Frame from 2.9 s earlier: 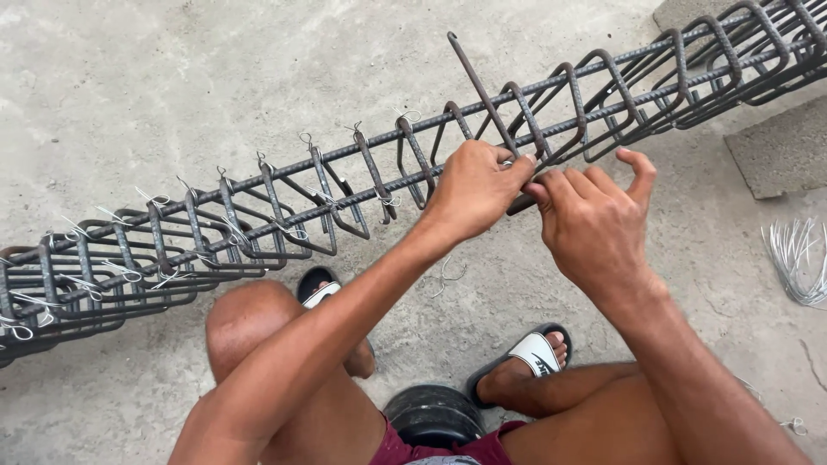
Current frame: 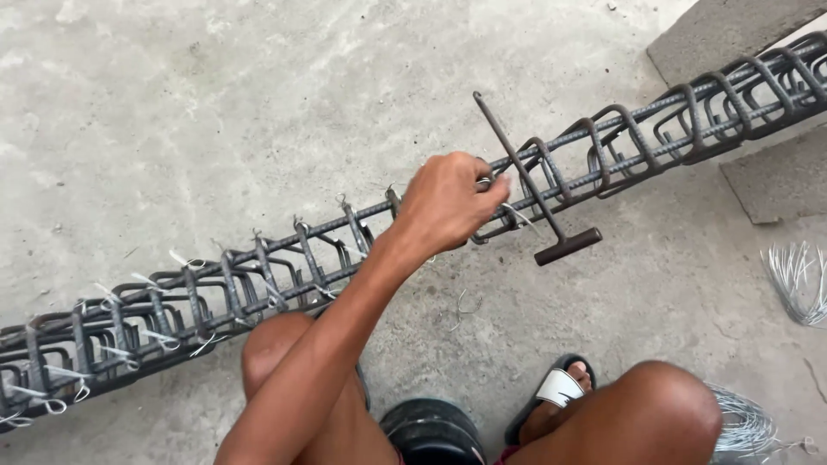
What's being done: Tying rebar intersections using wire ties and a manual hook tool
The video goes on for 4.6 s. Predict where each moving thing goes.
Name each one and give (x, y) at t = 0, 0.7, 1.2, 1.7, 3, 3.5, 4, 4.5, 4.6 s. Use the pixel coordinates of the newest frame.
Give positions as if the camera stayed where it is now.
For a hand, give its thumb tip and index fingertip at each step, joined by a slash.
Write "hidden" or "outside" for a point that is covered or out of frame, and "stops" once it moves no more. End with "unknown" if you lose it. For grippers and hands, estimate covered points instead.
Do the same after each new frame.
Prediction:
folded silver tie wire: (512, 211) (513, 277) (502, 281) (505, 238) (498, 228) (483, 253) (474, 269) (475, 248) (472, 244)
left hand: (501, 188)/(479, 212) (516, 293)/(494, 314) (501, 267)/(477, 301) (510, 226)/(495, 262) (499, 207)/(492, 245) (502, 202)/(474, 263) (510, 227)/(465, 278) (499, 195)/(473, 258) (484, 188)/(470, 254)
right hand: (756, 418)/(759, 430) (517, 288)/(511, 306) (510, 284)/(527, 309) (506, 242)/(517, 254) (510, 241)/(513, 249) (489, 263)/(507, 303) (482, 285)/(503, 314) (481, 266)/(496, 275) (485, 260)/(497, 265)

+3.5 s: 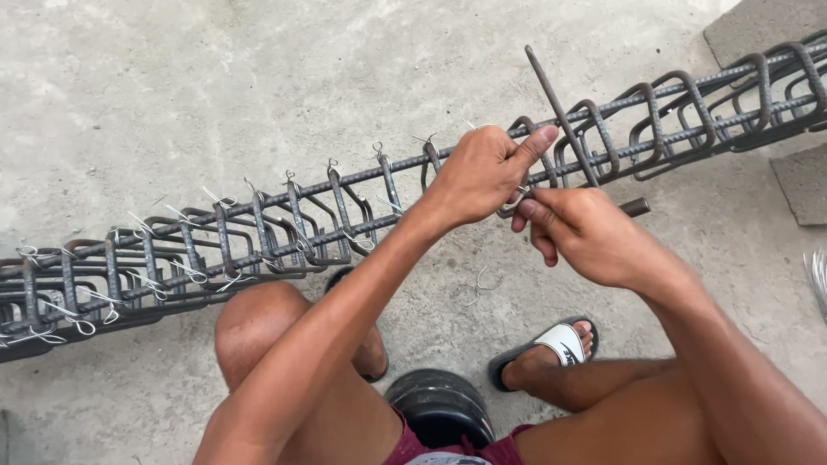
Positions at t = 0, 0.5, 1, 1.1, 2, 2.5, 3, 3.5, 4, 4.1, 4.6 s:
folded silver tie wire: (522, 192) (510, 209) (512, 190) (508, 188) (542, 178) (538, 171) (535, 168) (523, 181) (543, 169) (543, 167) (536, 167)
left hand: (550, 135)/(511, 203) (556, 161)/(500, 218) (546, 130)/(509, 202) (528, 126)/(504, 200) (538, 138)/(516, 202) (516, 117)/(486, 175) (533, 127)/(481, 178) (550, 149)/(502, 197) (541, 154)/(519, 201) (539, 153)/(526, 197) (536, 150)/(526, 189)
right hand: (527, 204)/(541, 249) (516, 227)/(536, 261) (517, 210)/(530, 222) (520, 205)/(532, 214) (545, 178)/(555, 210) (600, 152)/(567, 177) (577, 195)/(554, 207) (530, 182)/(537, 223) (542, 177)/(554, 224) (542, 178)/(554, 223) (538, 172)/(545, 213)

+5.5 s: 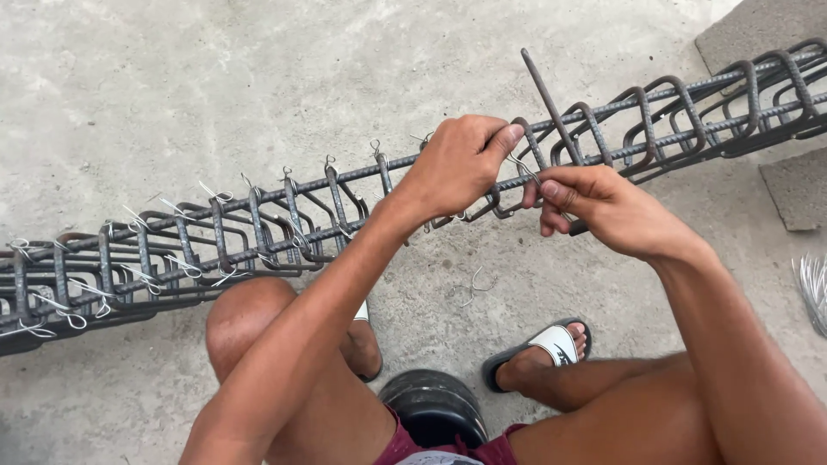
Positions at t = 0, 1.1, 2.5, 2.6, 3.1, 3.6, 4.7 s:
folded silver tie wire: (521, 165) (510, 163) (497, 204) (495, 201) (493, 203) (496, 212) (497, 204)
left hand: (515, 128)/(488, 171) (486, 146)/(477, 179) (459, 191)/(461, 185) (460, 189)/(462, 181) (450, 182)/(455, 183) (453, 194)/(460, 191) (468, 191)/(470, 190)
right hand: (544, 188)/(527, 214) (552, 194)/(538, 189) (513, 210)/(503, 223) (510, 208)/(500, 220) (507, 212)/(499, 229) (511, 212)/(512, 234) (502, 198)/(522, 225)

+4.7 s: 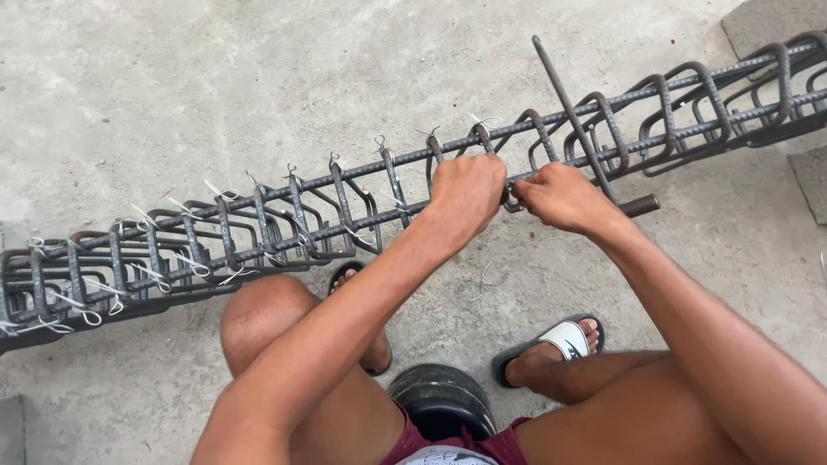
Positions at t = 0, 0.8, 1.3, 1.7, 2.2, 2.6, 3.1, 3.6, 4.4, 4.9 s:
T-handled steel hook tool: (578, 125) (578, 125) (582, 127) (580, 126) (656, 219) (540, 327) (500, 325) (492, 310) (503, 324) (511, 307)
left hand: (479, 181)/(481, 179) (524, 189)/(480, 181) (515, 180)/(487, 183) (506, 183)/(483, 173) (498, 169)/(497, 167) (494, 159)/(498, 166) (501, 167)/(507, 164) (505, 169)/(512, 164) stops
right hand: (515, 187)/(536, 215) (560, 150)/(559, 187) (604, 169)/(614, 177) (588, 175)/(605, 164) (667, 283)/(639, 270) (542, 380)/(521, 359) (494, 357)/(479, 342) (476, 351)/(463, 338) (522, 424)/(484, 345) (506, 368)/(513, 361)

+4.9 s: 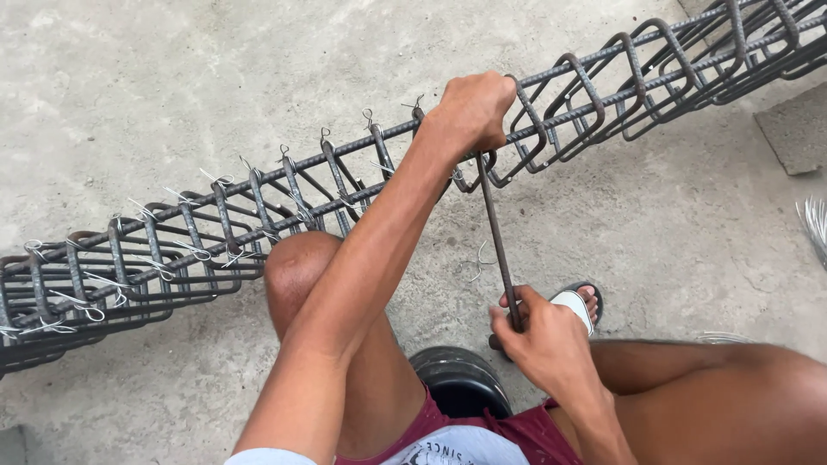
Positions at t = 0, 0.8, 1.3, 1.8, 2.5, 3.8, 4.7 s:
T-handled steel hook tool: (499, 245) (509, 233) (532, 232) (522, 244) (531, 233) (513, 212) (563, 244)
folded silver tie wire: hidden (479, 150) (481, 147) (486, 150) (495, 142) (486, 144) hidden
left hand: (483, 134)/(491, 125) (464, 130)/(476, 128) (467, 131)/(476, 130) (461, 133)/(468, 138) (504, 123)/(491, 126) (483, 126)/(476, 117) (478, 116)/(470, 117)
right hand: (502, 313)/(509, 308) (523, 309)/(519, 305) (571, 290)/(562, 306) (544, 301)/(531, 315) (561, 289)/(541, 301) (559, 277)/(542, 261) (645, 269)/(626, 266)

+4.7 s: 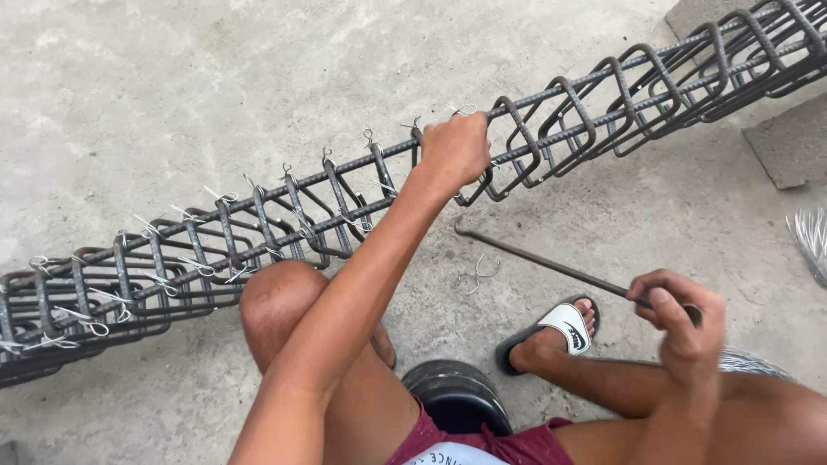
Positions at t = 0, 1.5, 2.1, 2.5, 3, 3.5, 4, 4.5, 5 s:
T-handled steel hook tool: (569, 271) (602, 267) (578, 262) (632, 252) (702, 214) (533, 149) (514, 170) (509, 163) (516, 149)
bent silver tie wire: (474, 276) (475, 278) (467, 270) (509, 321) (468, 231) (484, 253) (481, 249) (485, 245) (487, 248)
left hand: (484, 143)/(476, 143) (468, 269)/(466, 270) (463, 281)/(462, 278) (501, 307)/(496, 309) (452, 215)/(443, 218) (459, 237)/(466, 183) (456, 236)/(459, 174) (460, 240)/(466, 176) (461, 237)/(467, 176)
right hand: (651, 298)/(632, 294) (620, 279)/(631, 282) (601, 273)/(604, 274) (673, 257)/(663, 265) (771, 227)/(748, 220) (582, 199)/(576, 177) (521, 266)/(522, 243) (515, 262)/(518, 238) (520, 245)/(524, 223)

